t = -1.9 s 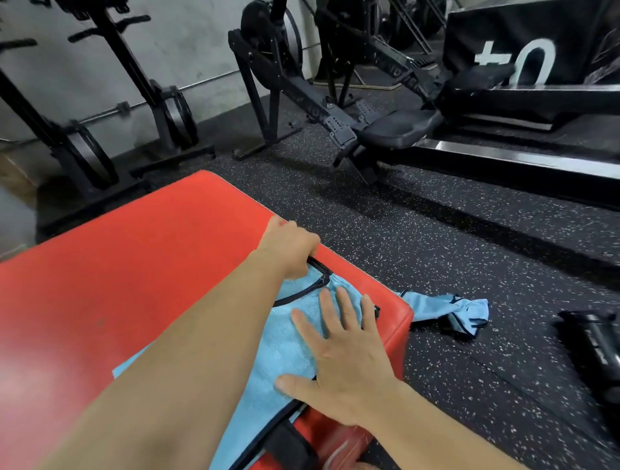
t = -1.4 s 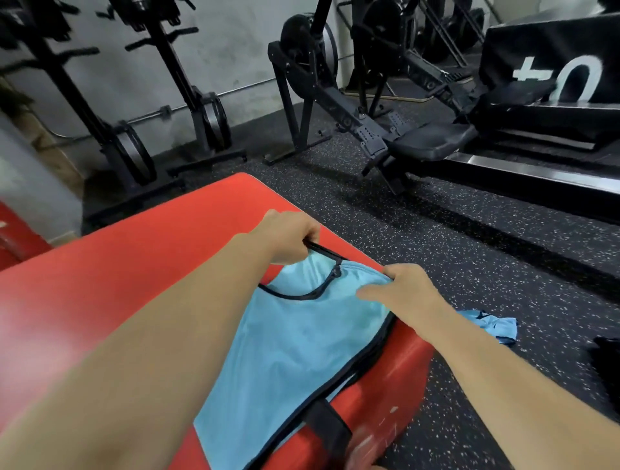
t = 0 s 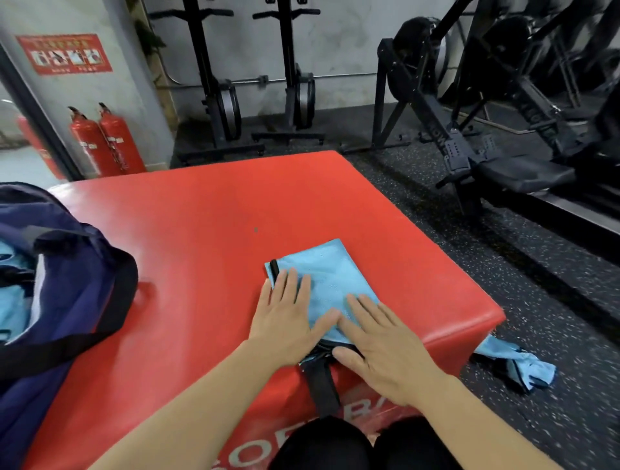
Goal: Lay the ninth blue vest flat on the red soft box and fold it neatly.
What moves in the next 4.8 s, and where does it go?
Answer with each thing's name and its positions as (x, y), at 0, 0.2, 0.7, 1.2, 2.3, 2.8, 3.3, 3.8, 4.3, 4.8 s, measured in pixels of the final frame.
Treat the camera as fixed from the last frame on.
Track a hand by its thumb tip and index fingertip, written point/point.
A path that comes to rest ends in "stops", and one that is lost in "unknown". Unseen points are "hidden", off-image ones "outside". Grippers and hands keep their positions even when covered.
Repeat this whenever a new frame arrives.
light blue vest with black trim: (325, 291) (325, 295) (332, 299) (330, 299) (338, 328) (344, 329) (338, 328) (334, 333) stops
left hand: (336, 312)/(304, 274) (335, 317)/(301, 274) (309, 293)/(283, 243) (305, 300)/(273, 272) (282, 347)/(306, 340) (324, 315)/(295, 281) (327, 339)/(293, 295) (324, 328)/(293, 295) (301, 345)/(281, 351) (302, 341)/(285, 347)
right hand: (335, 340)/(342, 322) (337, 351)/(331, 308) (355, 288)/(341, 236) (344, 285)/(328, 245) (388, 338)/(374, 326) (349, 308)/(342, 300) (331, 336)/(330, 294) (332, 333)/(329, 296) (365, 316)/(377, 301) (340, 317)/(359, 313)

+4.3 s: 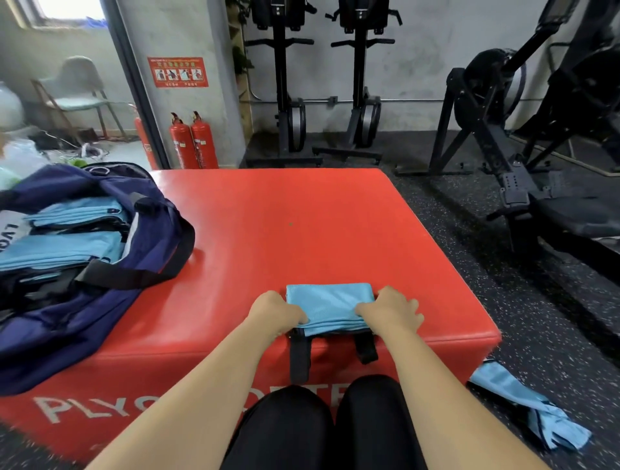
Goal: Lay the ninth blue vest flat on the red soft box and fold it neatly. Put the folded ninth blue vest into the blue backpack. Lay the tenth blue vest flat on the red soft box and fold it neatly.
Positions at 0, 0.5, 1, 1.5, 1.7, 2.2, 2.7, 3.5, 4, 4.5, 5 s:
light blue vest with black trim: (329, 308) (330, 298) (236, 281) (96, 228) (98, 232) (112, 248) (112, 250) (116, 246) (99, 238) (99, 238) hidden
left hand: (302, 318)/(284, 316) (298, 306)/(285, 308) (134, 313)/(141, 296) outside outside (8, 246)/outside (28, 239)/(34, 227) (33, 233)/(24, 210) (181, 256)/(182, 223) (401, 288)/(402, 247) (611, 361)/(609, 317)
right hand: (363, 308)/(378, 300) (338, 302)/(356, 303) (219, 288)/(228, 282) (65, 223)/(76, 216) (74, 223)/(86, 216) (90, 235)/(105, 230) (46, 262)/(56, 231) (56, 255)/(77, 224) (194, 261)/(207, 221) (401, 285)/(416, 243) (600, 357)/(619, 312)

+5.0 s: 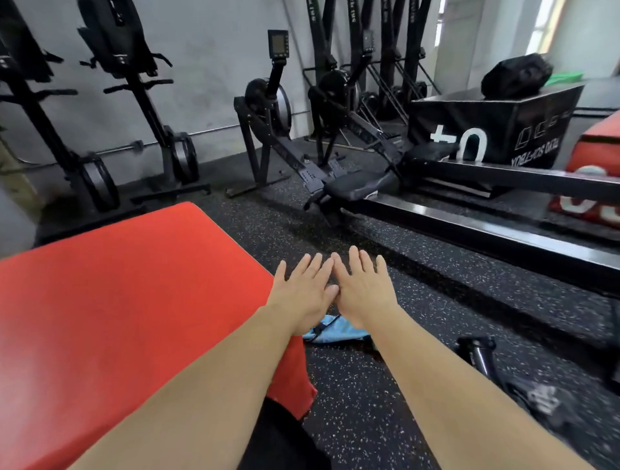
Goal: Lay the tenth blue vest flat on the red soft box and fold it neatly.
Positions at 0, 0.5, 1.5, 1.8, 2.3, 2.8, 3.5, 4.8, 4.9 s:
light blue vest with black trim: (335, 329) (335, 329) (335, 329) (342, 279) (358, 235) (372, 255) (365, 270) (365, 278) (368, 268)
left hand: (334, 283)/(329, 255) (373, 279)/(370, 260) (342, 326)/(358, 304) (344, 325)/(358, 302) (356, 286)/(353, 257) (339, 248)/(346, 248) (315, 278)/(312, 266) (337, 240)/(340, 239) (338, 229)/(342, 227)
right hand: (334, 283)/(335, 248) (375, 280)/(380, 258) (367, 336)/(377, 335) (367, 330)/(376, 329) (365, 287)/(362, 275) (365, 308)/(390, 286) (365, 238)/(357, 241) (357, 262)/(339, 258) (365, 259)/(349, 256)

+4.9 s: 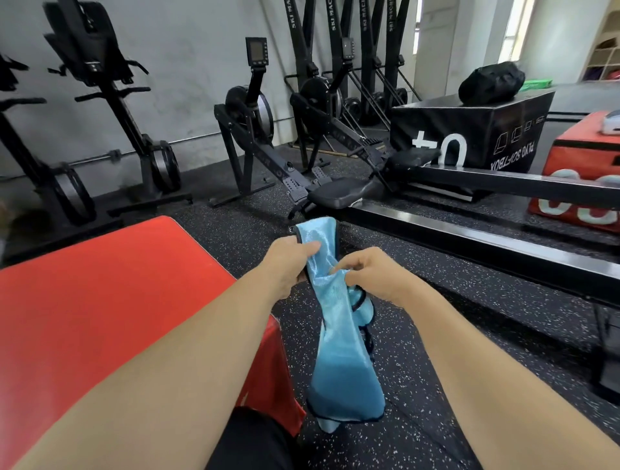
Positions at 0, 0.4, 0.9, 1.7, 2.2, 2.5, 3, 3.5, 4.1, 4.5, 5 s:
light blue vest with black trim: (339, 325) (333, 333) (338, 340) (337, 293) (327, 309) (312, 323) (356, 331) (358, 317) (353, 325) (333, 337) (354, 333)
left hand: (318, 247)/(322, 246) (337, 260)/(343, 256) (331, 263)/(342, 260) (304, 298)/(292, 301) (264, 280)/(268, 280) (295, 256)/(298, 255) (316, 279)/(334, 266) (286, 286)/(263, 291) (275, 220)/(270, 239) (268, 225)/(268, 237) (295, 228)/(279, 239)
right hand: (348, 279)/(330, 277) (336, 198)/(338, 221) (340, 248)/(333, 246) (405, 134)/(390, 133) (351, 206)/(348, 209) (315, 282)/(318, 282) (332, 249)/(345, 248) (370, 236)/(389, 237) (387, 223)/(382, 235) (409, 228)/(391, 231) (423, 216)/(428, 208)

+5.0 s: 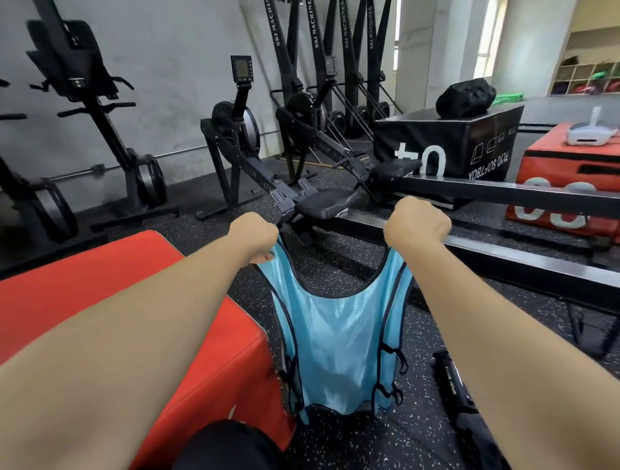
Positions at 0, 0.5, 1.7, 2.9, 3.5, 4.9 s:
light blue vest with black trim: (339, 339) (352, 327) (247, 232) (62, 337) (27, 356) (26, 376)
left hand: (279, 239)/(264, 250) (293, 215)/(284, 224) (165, 161)/(167, 175) outside outside outside
right hand: (400, 225)/(404, 217) (407, 213)/(405, 208) (225, 175)/(230, 176) outside outside (199, 340)/(188, 321)

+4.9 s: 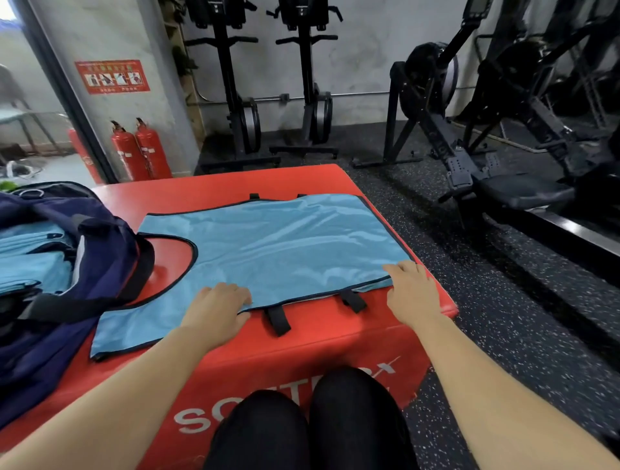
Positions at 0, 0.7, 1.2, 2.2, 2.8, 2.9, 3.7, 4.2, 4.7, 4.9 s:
light blue vest with black trim: (281, 254) (284, 251) (278, 259) (275, 265) (285, 269) (282, 271) (278, 266) (288, 272) (296, 269) (291, 273)
left hand: (251, 305)/(251, 296) (247, 302)/(231, 293) (241, 311)/(238, 319) (259, 265)/(262, 319) (266, 330)/(228, 287) (266, 333)/(227, 289) (301, 302)/(283, 267) (292, 245)/(281, 231) (266, 216)/(269, 209) (267, 212)/(275, 207)
right hand: (395, 285)/(386, 263) (393, 274)/(391, 280) (384, 307)/(396, 300) (363, 274)/(367, 291) (373, 304)/(403, 277) (374, 302)/(405, 277) (300, 290)/(319, 254) (316, 240)/(327, 225) (344, 209)/(347, 207) (338, 209)/(332, 203)

